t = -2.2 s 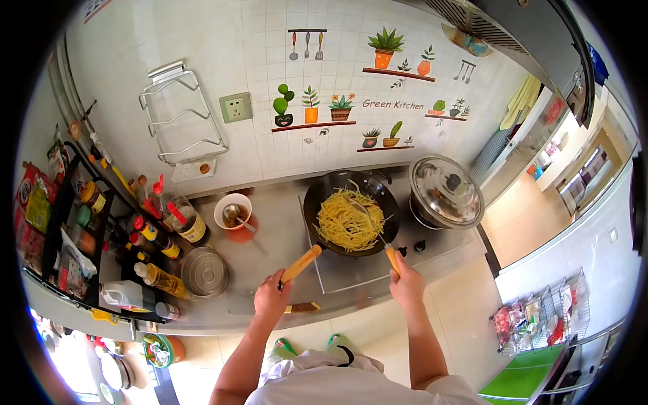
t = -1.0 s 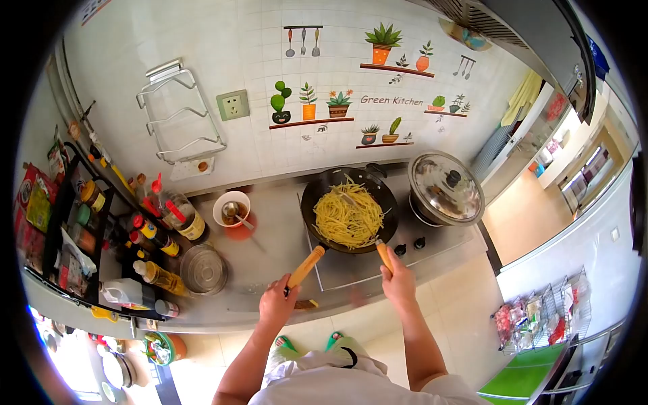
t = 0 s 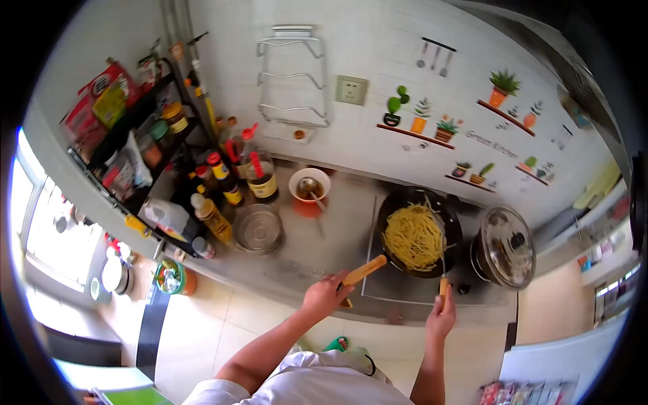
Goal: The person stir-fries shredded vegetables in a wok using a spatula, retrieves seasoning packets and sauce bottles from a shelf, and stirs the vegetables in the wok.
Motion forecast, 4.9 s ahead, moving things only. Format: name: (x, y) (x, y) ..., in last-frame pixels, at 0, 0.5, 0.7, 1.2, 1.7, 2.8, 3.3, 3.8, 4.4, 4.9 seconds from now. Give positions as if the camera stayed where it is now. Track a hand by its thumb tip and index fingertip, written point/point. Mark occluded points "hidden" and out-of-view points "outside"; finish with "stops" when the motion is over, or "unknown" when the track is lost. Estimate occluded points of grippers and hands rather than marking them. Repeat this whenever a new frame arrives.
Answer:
metal spatula with wooden handle: (443, 261) (430, 264) stops
slim sauce bottle with yellow label and red cap: (226, 180) (226, 180) (226, 180) (226, 180) (226, 180) (224, 175) (221, 180) (186, 172) (174, 191) hidden
left hand: (352, 289)/(346, 272) (343, 292)/(339, 275) (333, 296)/(335, 281) (249, 260)/(253, 247) (225, 249)/(225, 239) (216, 247)/(215, 237) (209, 245)/(207, 235) (202, 241)/(201, 232) stops
right hand: (440, 300)/(450, 287) (436, 296)/(449, 283) (436, 298)/(434, 296) (271, 209)/(272, 203) (257, 176)/(264, 168) (215, 188)/(225, 163) (215, 184)/(223, 171) (186, 181)/(184, 163) (170, 200)/(168, 191) (174, 179)/(174, 176)

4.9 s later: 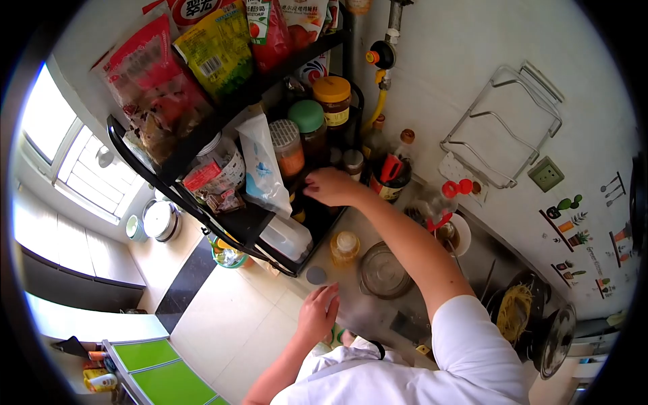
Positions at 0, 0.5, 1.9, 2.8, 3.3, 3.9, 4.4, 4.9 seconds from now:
yellow oil bottle with pale cap: (345, 246) (346, 246) (312, 206) stops
seasoning shaker with grey lid: (317, 275) (317, 275) (317, 275) (257, 230) (231, 207) (234, 212) stops
round steel bowl: (386, 270) (386, 270) (386, 270) (386, 270) (386, 270) (390, 269) (365, 282) (363, 282)
left hand: (337, 299)/(337, 286) (341, 296)/(343, 282) (318, 306)/(312, 290) (286, 308)/(259, 282) (290, 301)/(261, 273) (363, 286)/(355, 265) (343, 299)/(334, 276) (332, 297)/(323, 277)
right hand: (308, 193)/(304, 183) (346, 266)/(350, 232) (330, 246)/(336, 223) (259, 254)/(270, 202) (243, 236)/(246, 186) (417, 274)/(424, 269) (392, 287)/(398, 281) (376, 167)/(389, 160)

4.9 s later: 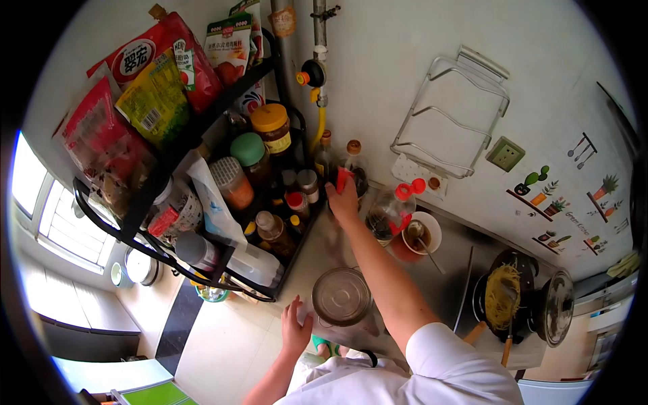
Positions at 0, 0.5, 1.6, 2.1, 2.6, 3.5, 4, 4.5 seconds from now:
large soy sauce jug with gold cap and red handle: (350, 176) (342, 203) (433, 291) (433, 288) (437, 290) (466, 291) stops
left hand: (310, 315)/(297, 297) (301, 316)/(293, 298) (427, 312)/(432, 298) (438, 301)/(433, 295) (447, 295)/(442, 295) (510, 289)/(492, 282) (514, 296)/(495, 284) (514, 297)/(495, 281)
right hand: (329, 183)/(341, 173) (343, 196)/(345, 201) (422, 310)/(432, 293) (450, 332)/(457, 312) (495, 358)/(510, 347) (502, 368)/(497, 369) stops

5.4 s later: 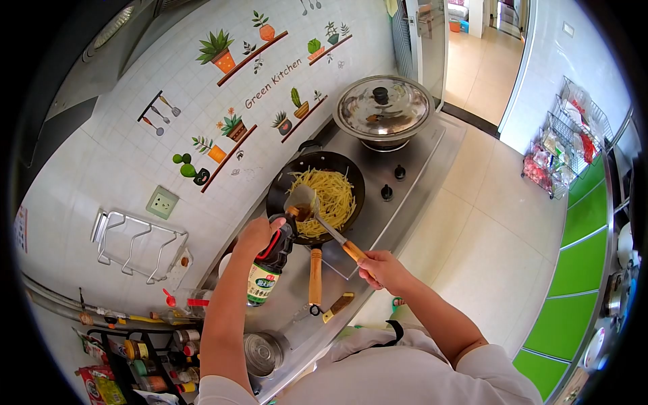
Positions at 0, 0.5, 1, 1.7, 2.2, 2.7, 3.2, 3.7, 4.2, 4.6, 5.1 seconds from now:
metal spatula with wooden handle: (331, 230) (332, 225) (325, 191) (347, 226) (349, 214) (337, 222) stops
large soy sauce jug with gold cap and red handle: (268, 261) (264, 260) (249, 282) (241, 295) (231, 299) (211, 317) (183, 357) (180, 342) (188, 330) (196, 327) (193, 329)
left hand: (284, 220)/(265, 234) (257, 229)/(252, 248) (224, 266)/(234, 278) (217, 287)/(229, 295) (209, 299)/(225, 301) (193, 326)/(209, 323) (174, 372)/(187, 365) (171, 353)/(183, 352) (179, 337)/(189, 335) (183, 341)/(191, 337) (310, 307)/(296, 297)
right hand: (358, 260)/(359, 270) (358, 254)/(363, 265) (346, 214)/(347, 222) (379, 257)/(376, 264) (380, 256)/(378, 234) (361, 258)/(356, 233) (205, 355)/(189, 343) (200, 346)/(188, 327) (201, 342)/(191, 323) (213, 318)/(197, 302) (363, 255)/(359, 216)

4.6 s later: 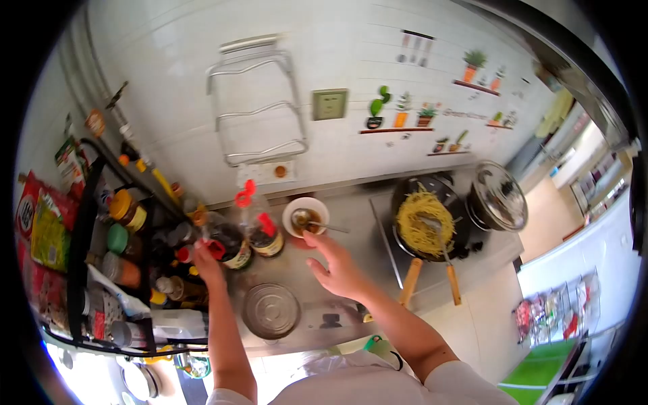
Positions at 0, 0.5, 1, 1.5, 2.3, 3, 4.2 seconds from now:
metal spatula with wooden handle: (447, 257) (447, 257) (496, 253) (472, 226) (475, 201) (488, 231) (472, 208)
shredded yellow vegetables: (425, 222) (425, 222) (439, 227) (428, 223) (421, 223) (435, 233) (417, 222)
large soy sauce jug with gold cap and red handle: (223, 241) (236, 247) stops
left hand: (194, 244)/(203, 245) (405, 306)/(398, 290) (412, 303)/(407, 283) (410, 304)/(404, 284) (411, 304)/(406, 284) (411, 304)/(406, 283) (403, 297)/(401, 278)
right hand: (312, 261)/(309, 233) (453, 288)/(471, 260) (524, 271)/(518, 257) (497, 237)/(493, 229) (502, 208)/(499, 202) (522, 240)/(514, 231) (501, 213)/(498, 202)

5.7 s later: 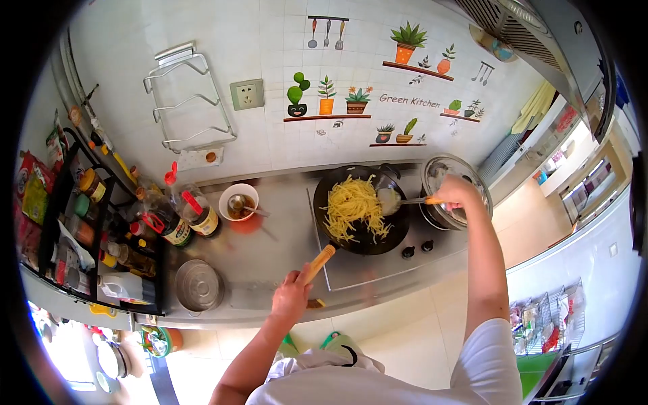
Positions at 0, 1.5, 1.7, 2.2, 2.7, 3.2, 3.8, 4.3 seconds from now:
metal spatula with wooden handle: (415, 200) (374, 220) (374, 235) (414, 224) (423, 200) (401, 194) (400, 214) (402, 225)
shredded yellow vegetables: (354, 209) (357, 215) (356, 210) (357, 212) (356, 209) (351, 218) (361, 224) (358, 210)
right hand: (434, 199)/(444, 204) (411, 234)/(404, 230) (413, 249)/(409, 249) (451, 220)/(434, 217) (449, 196)/(455, 198) (434, 203)/(431, 190) (442, 221)/(430, 211) (427, 254)/(423, 236)

